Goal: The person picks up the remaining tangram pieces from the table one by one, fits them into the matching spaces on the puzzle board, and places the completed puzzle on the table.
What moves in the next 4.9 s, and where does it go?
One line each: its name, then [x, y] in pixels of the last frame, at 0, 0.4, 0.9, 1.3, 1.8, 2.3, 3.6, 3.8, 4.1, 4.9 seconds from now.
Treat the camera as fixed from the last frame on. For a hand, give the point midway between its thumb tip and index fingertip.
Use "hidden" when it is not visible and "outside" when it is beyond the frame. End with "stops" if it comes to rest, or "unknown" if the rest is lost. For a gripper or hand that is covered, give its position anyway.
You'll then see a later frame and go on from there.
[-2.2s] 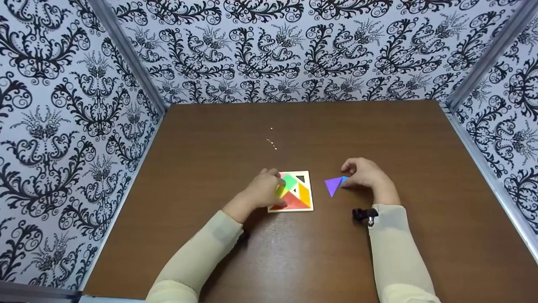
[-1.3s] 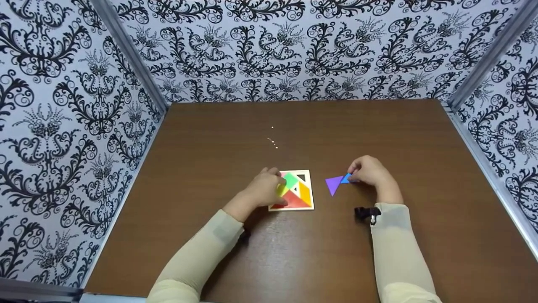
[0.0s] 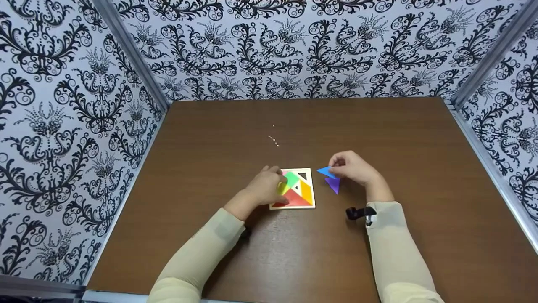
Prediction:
small blue triangle tangram piece: [325, 172] [307, 178] [299, 184] stops
right hand: [331, 174] [310, 178] [302, 181] [298, 179] [298, 182] [299, 181] [333, 169] [335, 176] [335, 181] [334, 183]

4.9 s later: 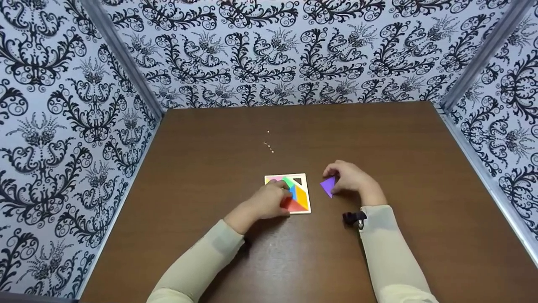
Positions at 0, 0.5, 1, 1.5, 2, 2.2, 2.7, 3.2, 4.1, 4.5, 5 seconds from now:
purple triangle tangram piece: [328, 185] [328, 185] [330, 184] [331, 184] [333, 181] [332, 181] [331, 181] [325, 177] [311, 176] [303, 179] [301, 178]
right hand: [329, 187] [331, 187] [333, 187] [337, 183] [339, 182] [339, 183] [338, 183] [333, 179] [317, 179] [310, 180] [308, 180]

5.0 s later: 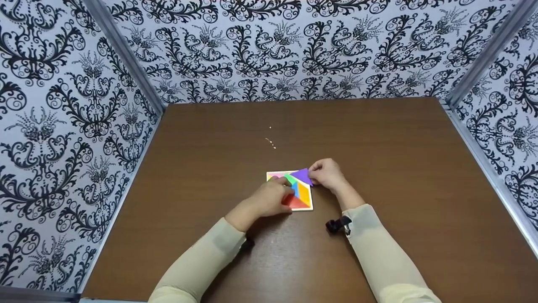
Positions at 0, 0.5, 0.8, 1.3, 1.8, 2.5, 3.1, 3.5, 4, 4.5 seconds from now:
left hand: [295, 205] [295, 205] [295, 205] [296, 205] [295, 206] [296, 194] [292, 200] [292, 200] [297, 196] [273, 187]

